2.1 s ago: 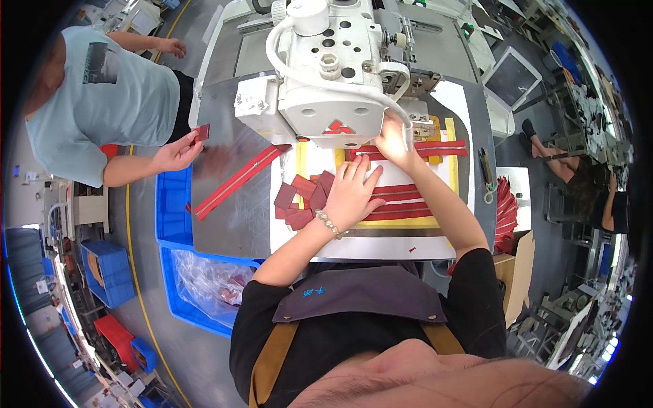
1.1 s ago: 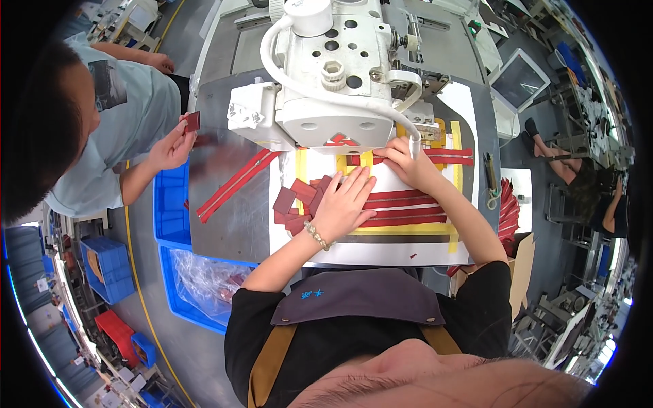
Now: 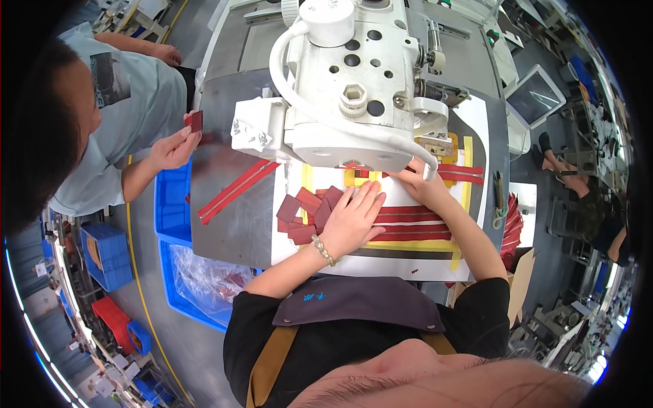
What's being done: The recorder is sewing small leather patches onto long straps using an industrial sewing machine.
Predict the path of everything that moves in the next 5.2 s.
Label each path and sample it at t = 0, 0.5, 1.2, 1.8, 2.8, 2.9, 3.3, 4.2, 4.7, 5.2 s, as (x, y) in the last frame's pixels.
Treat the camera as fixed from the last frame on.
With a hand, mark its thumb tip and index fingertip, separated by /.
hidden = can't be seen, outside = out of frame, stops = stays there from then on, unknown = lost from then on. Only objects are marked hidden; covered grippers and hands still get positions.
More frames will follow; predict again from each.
left hand: (381, 231)/(382, 196) (382, 235)/(384, 199) (375, 223)/(377, 199) (356, 194)/(356, 179) (375, 223)/(380, 195) (375, 222)/(380, 195) (354, 195)/(357, 175) (352, 190)/(356, 172) (349, 191)/(357, 174) (351, 189)/(364, 173)
right hand: (397, 178)/(385, 172) (399, 178)/(387, 172) (383, 194)/(377, 177) (387, 190)/(384, 178) (402, 185)/(392, 174) (399, 185)/(389, 175) (386, 193)/(380, 181) stops

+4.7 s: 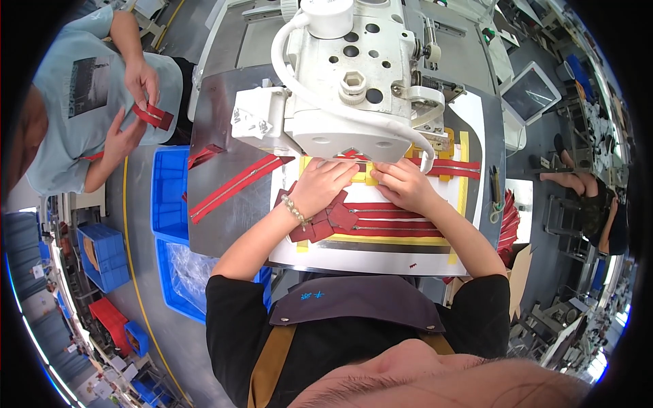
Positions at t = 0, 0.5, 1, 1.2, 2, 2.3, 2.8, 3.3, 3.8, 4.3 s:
right hand: (381, 188)/(375, 175) (379, 188)/(374, 174) (369, 184)/(367, 167) (369, 183)/(367, 167) (369, 181)/(367, 167) (369, 181)/(366, 165) (368, 180)/(367, 166) (368, 181)/(366, 165) (368, 180)/(366, 166) (370, 182)/(371, 172)

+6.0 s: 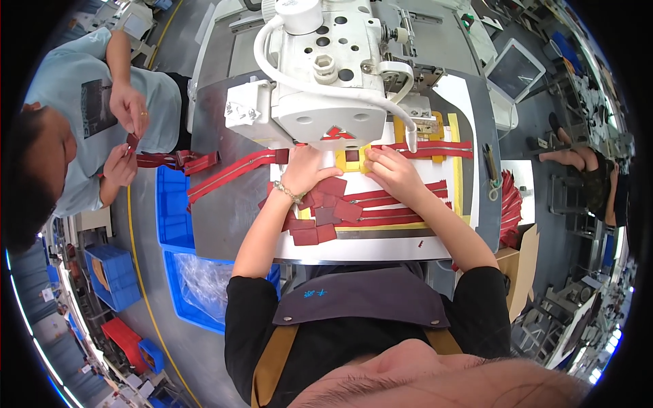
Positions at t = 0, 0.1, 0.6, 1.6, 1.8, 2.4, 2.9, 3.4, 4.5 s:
red zipper strap with leather end tab: (410, 150) (409, 150) (409, 151) (408, 156) (410, 159) (410, 191) (398, 189) (397, 197) (299, 231)
left hand: (344, 175)/(333, 147) (344, 174)/(331, 143) (344, 173)/(328, 145) (344, 173)/(333, 142) (343, 174)/(337, 146) (345, 180)/(352, 157) (344, 175)/(350, 155) (345, 178)/(352, 157) (283, 172)/(302, 181)
right hand: (370, 175)/(370, 166) (370, 174)/(370, 165) (371, 132)/(377, 115) (375, 148)/(379, 150) (366, 150)/(370, 146) (363, 185)/(372, 189) (376, 185)/(372, 178) (362, 200)/(371, 198) (295, 238)/(291, 229)

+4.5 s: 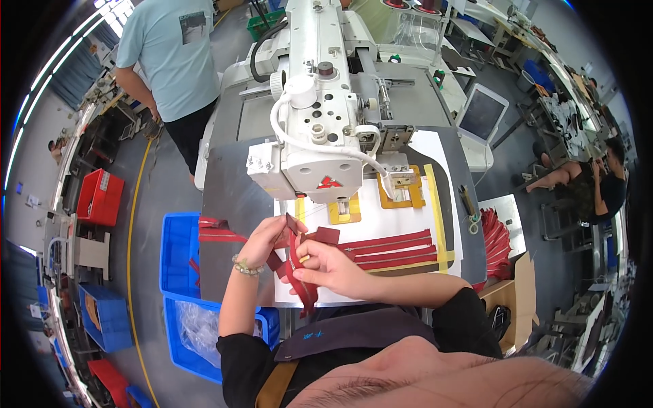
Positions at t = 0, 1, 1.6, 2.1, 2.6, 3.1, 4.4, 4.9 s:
red zipper strap with leather end tab: (300, 267) (281, 263) stops
small dark red leather patch: hidden (272, 257) (272, 257) (266, 259) (255, 255) (329, 259) (339, 246) (340, 244)
left hand: (286, 221)/(301, 230) (275, 206)/(278, 211) (268, 207)/(267, 200) (280, 267)/(267, 255) (250, 254)/(246, 254) (330, 281)/(337, 271) (340, 249)/(334, 251) (337, 245)/(331, 249)
right hand: (297, 273)/(293, 266) (324, 311)/(310, 306) (345, 287)/(332, 281) (341, 299)/(327, 292) (339, 300)/(325, 296) (338, 258)/(339, 261) (346, 253)/(348, 251) (344, 253)/(346, 252)

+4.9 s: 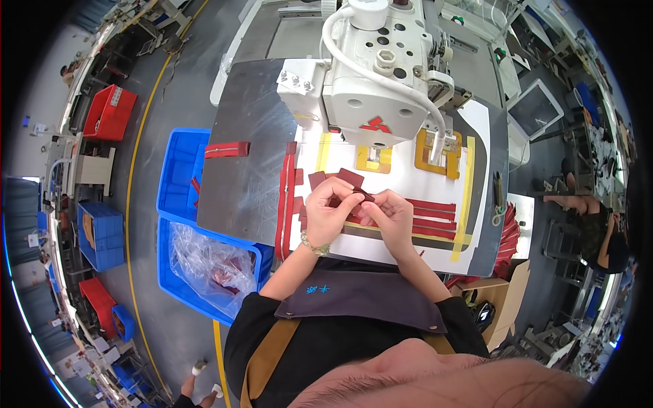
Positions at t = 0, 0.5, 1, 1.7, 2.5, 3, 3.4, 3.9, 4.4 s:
small dark red leather patch: (362, 195) (364, 197) (369, 199) (370, 197) (369, 202) (367, 194) (368, 199) (369, 198) (375, 156)
left hand: (359, 195)/(352, 197) (359, 196)/(352, 197) (365, 204)/(355, 206) (367, 202)/(355, 210) (364, 209)/(349, 213) (368, 205)/(365, 208) (365, 201)/(355, 206) (363, 199)/(353, 204) (366, 172)/(364, 163)
right hand: (364, 205)/(366, 205) (363, 205)/(364, 206) (375, 206)/(374, 209) (375, 205)/(376, 210) (372, 211)/(377, 218) (375, 197)/(374, 203) (374, 204)/(376, 212) (373, 201)/(376, 209) (376, 156)/(381, 164)

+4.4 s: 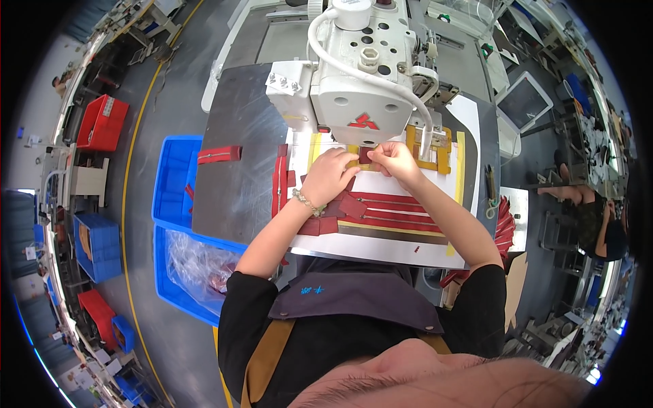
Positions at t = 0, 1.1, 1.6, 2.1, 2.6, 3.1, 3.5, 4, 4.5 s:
red zipper strap with leather end tab: (280, 196) (280, 196) (280, 196) (276, 212) (266, 207) (264, 204) (270, 198) (269, 204) (229, 194)
left hand: (357, 171)/(355, 162) (344, 171)/(357, 157) (342, 173)/(359, 158) (298, 175)/(296, 153) (268, 186)/(257, 168) (251, 166)/(252, 163) (283, 156)/(274, 157) (287, 162)/(275, 153) (266, 161)/(257, 156)
right hand: (367, 155)/(372, 163) (380, 174)/(373, 158) (379, 172)/(372, 160) (378, 173)/(372, 160) (379, 172)/(372, 157) (380, 172)/(372, 157) (383, 170)/(378, 158) (388, 164)/(385, 158) (389, 189)/(387, 183)

